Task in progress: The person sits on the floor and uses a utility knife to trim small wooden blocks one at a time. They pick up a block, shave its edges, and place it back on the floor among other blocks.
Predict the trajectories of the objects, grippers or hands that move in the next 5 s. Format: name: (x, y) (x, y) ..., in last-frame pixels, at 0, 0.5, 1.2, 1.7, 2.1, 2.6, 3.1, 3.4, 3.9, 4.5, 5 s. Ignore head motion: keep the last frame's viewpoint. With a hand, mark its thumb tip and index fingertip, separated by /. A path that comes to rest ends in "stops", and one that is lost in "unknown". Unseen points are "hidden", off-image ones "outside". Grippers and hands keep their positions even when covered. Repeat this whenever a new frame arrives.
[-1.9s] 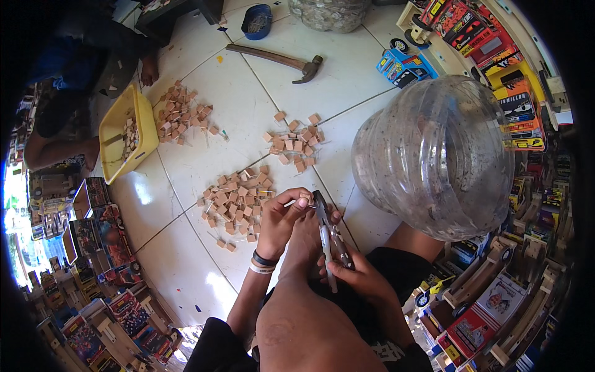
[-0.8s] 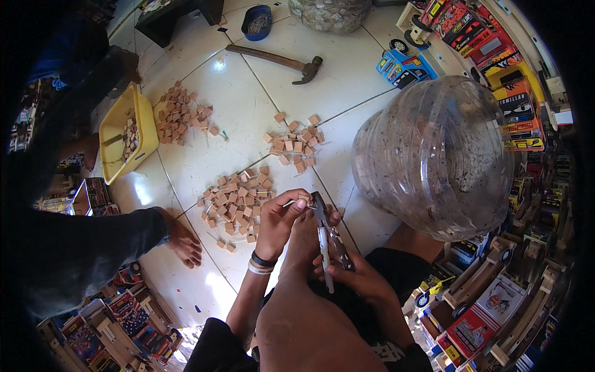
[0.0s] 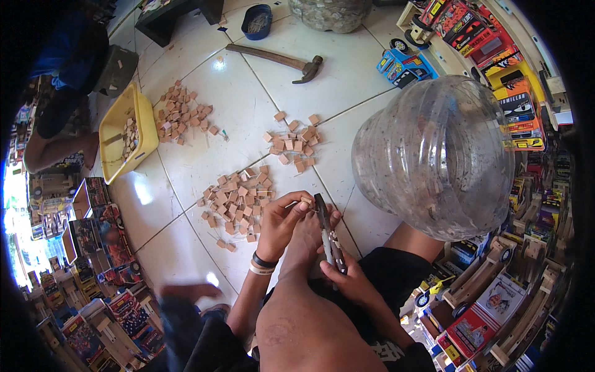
metal pliers: (328, 232) (349, 223) (323, 224) (323, 224) (322, 224) (322, 225) (321, 224) (321, 224) (314, 226) (310, 219) (313, 219)
small wooden block with nail: (306, 200) (341, 165) stops
small wooden block with nail: hidden hidden (276, 183) (296, 188) (295, 188) (295, 188) (294, 187) (294, 187) (289, 185) stops
left hand: (307, 205)/(311, 201) (278, 184)/(278, 172) (279, 184)/(274, 180) (299, 192)/(292, 186) (300, 193)/(292, 186) (299, 192)/(292, 186) (297, 191)/(290, 185) (295, 190)/(292, 184) (288, 188)/(288, 179) stops
right hand: (321, 265)/(320, 250) (338, 249)/(342, 230) (319, 256)/(322, 230) (316, 258)/(319, 232) (318, 256)/(321, 235) (319, 255)/(322, 232) (318, 257)/(323, 223) (318, 257)/(324, 220) (309, 263)/(315, 223) (325, 252)/(321, 211) (328, 244)/(326, 209)

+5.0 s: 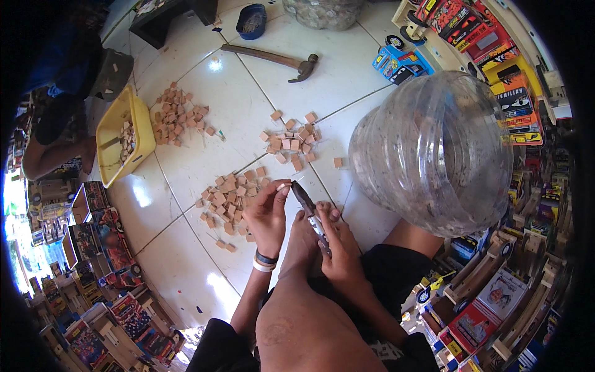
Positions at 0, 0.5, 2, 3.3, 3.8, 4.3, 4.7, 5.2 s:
metal pliers: (311, 217) (324, 222) (322, 235) (327, 233) (327, 232) (348, 219) (340, 216) (324, 225)
small wooden block with nail: (283, 186) (280, 188) (291, 190) (300, 198) (303, 201) (303, 130) (302, 86) (302, 86)
small wooden block with nail: (260, 172) (260, 172) (260, 172) (260, 172) (260, 172) (259, 171) (258, 171) (290, 191)
left hand: (284, 188)/(285, 181) (280, 187)/(283, 183) (285, 190)/(293, 187) (302, 200)/(305, 197) (307, 204)/(309, 199) (278, 181)/(270, 165) (261, 171)/(258, 164) (293, 193)/(295, 186)
right hand: (327, 242)/(324, 207) (330, 246)/(331, 210) (331, 266)/(316, 246) (327, 265)/(318, 244) (316, 266)/(313, 254) (342, 243)/(345, 224) (333, 246)/(337, 223) (325, 251)/(326, 225)

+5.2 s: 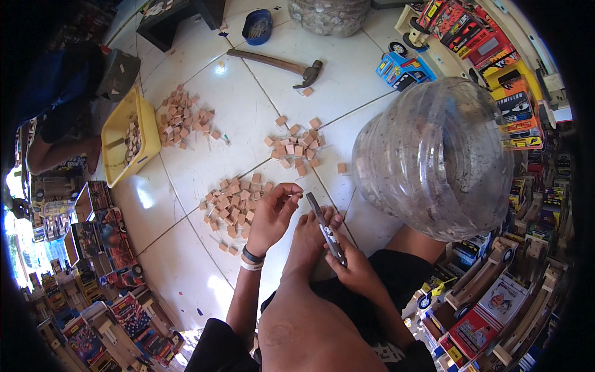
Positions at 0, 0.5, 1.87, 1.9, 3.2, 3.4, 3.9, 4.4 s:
metal pliers: (326, 230) (326, 228) (324, 231) (323, 231) (327, 229) (327, 230) (326, 246) (328, 239)
right hand: (327, 256)/(328, 230) (328, 256)/(331, 228) (321, 265)/(320, 236) (319, 267)/(317, 240) (332, 254)/(334, 219) (333, 254)/(334, 219) (332, 276)/(322, 265) (333, 272)/(323, 251)

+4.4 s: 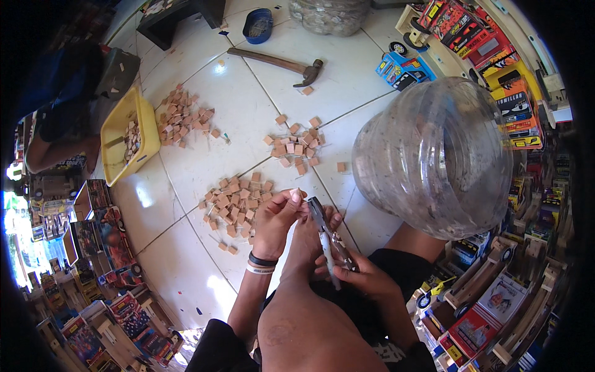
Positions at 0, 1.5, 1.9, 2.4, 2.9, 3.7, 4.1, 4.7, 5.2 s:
metal pliers: (328, 238) (332, 235) (350, 223) (342, 218) (325, 220) (324, 220) (324, 221) (326, 210) (328, 224)
small wooden block with nail: (296, 194) (306, 205) (299, 163) (291, 115) stops
small wooden block with nail: hidden hidden hidden (257, 175) (298, 185) (297, 186) (299, 186) (281, 182) (287, 188)
left hand: (295, 198)/(303, 196) (309, 210)/(313, 203) (298, 185)/(287, 165) (262, 173)/(261, 166) (295, 186)/(296, 183) (293, 187)/(295, 184) (299, 190)/(301, 179) (283, 180)/(283, 176) (290, 188)/(293, 187)
right hand: (333, 271)/(322, 250) (324, 266)/(322, 257) (341, 246)/(343, 231) (335, 245)/(339, 222) (321, 248)/(326, 220) (321, 247)/(329, 213) (320, 251)/(328, 213) (331, 235)/(338, 199) (331, 248)/(334, 213)

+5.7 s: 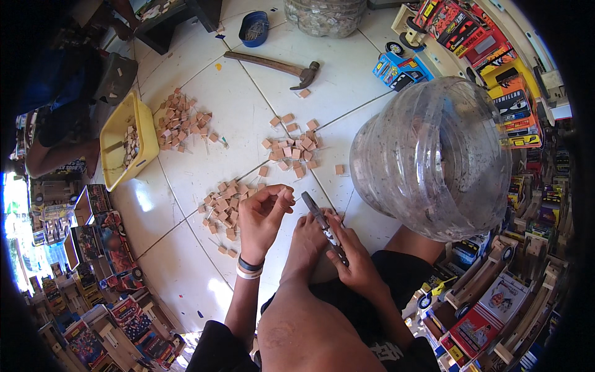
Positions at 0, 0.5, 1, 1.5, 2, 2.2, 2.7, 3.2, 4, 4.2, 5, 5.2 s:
left hand: (288, 191)/(291, 192) (290, 194)/(291, 194) (293, 198)/(292, 190) (293, 199)/(291, 190) (292, 200)/(288, 192) (292, 200)/(287, 192) (289, 200)/(285, 192) (290, 202)/(286, 191) (288, 199)/(283, 191) stops

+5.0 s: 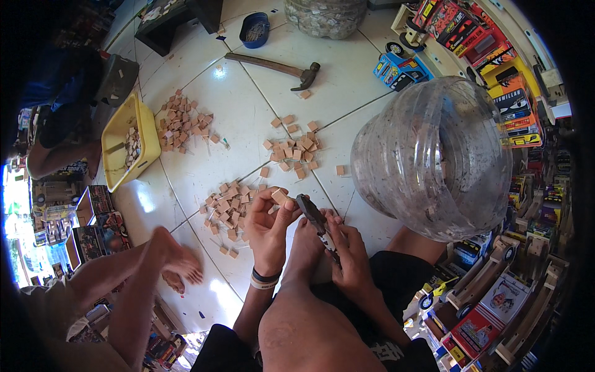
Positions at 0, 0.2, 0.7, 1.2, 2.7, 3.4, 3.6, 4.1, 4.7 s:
small wooden block with nail: (280, 196) (280, 196) (280, 197) (280, 197) (296, 187) (294, 185) (293, 185) (304, 196) (301, 198)
left hand: (287, 203)/(281, 190) (287, 204)/(280, 190) (287, 204)/(279, 189) (287, 204)/(279, 189) (290, 192)/(297, 188) (290, 188)/(296, 185) (290, 187)/(296, 185) (305, 200)/(307, 194) (303, 205)/(303, 195)
right hand: (331, 254)/(330, 219) (331, 254)/(329, 218) (328, 254)/(328, 217) (326, 253)/(330, 216) (333, 271)/(316, 250) (332, 271)/(313, 254) (326, 270)/(315, 245) (332, 262)/(323, 237) (325, 268)/(315, 257)

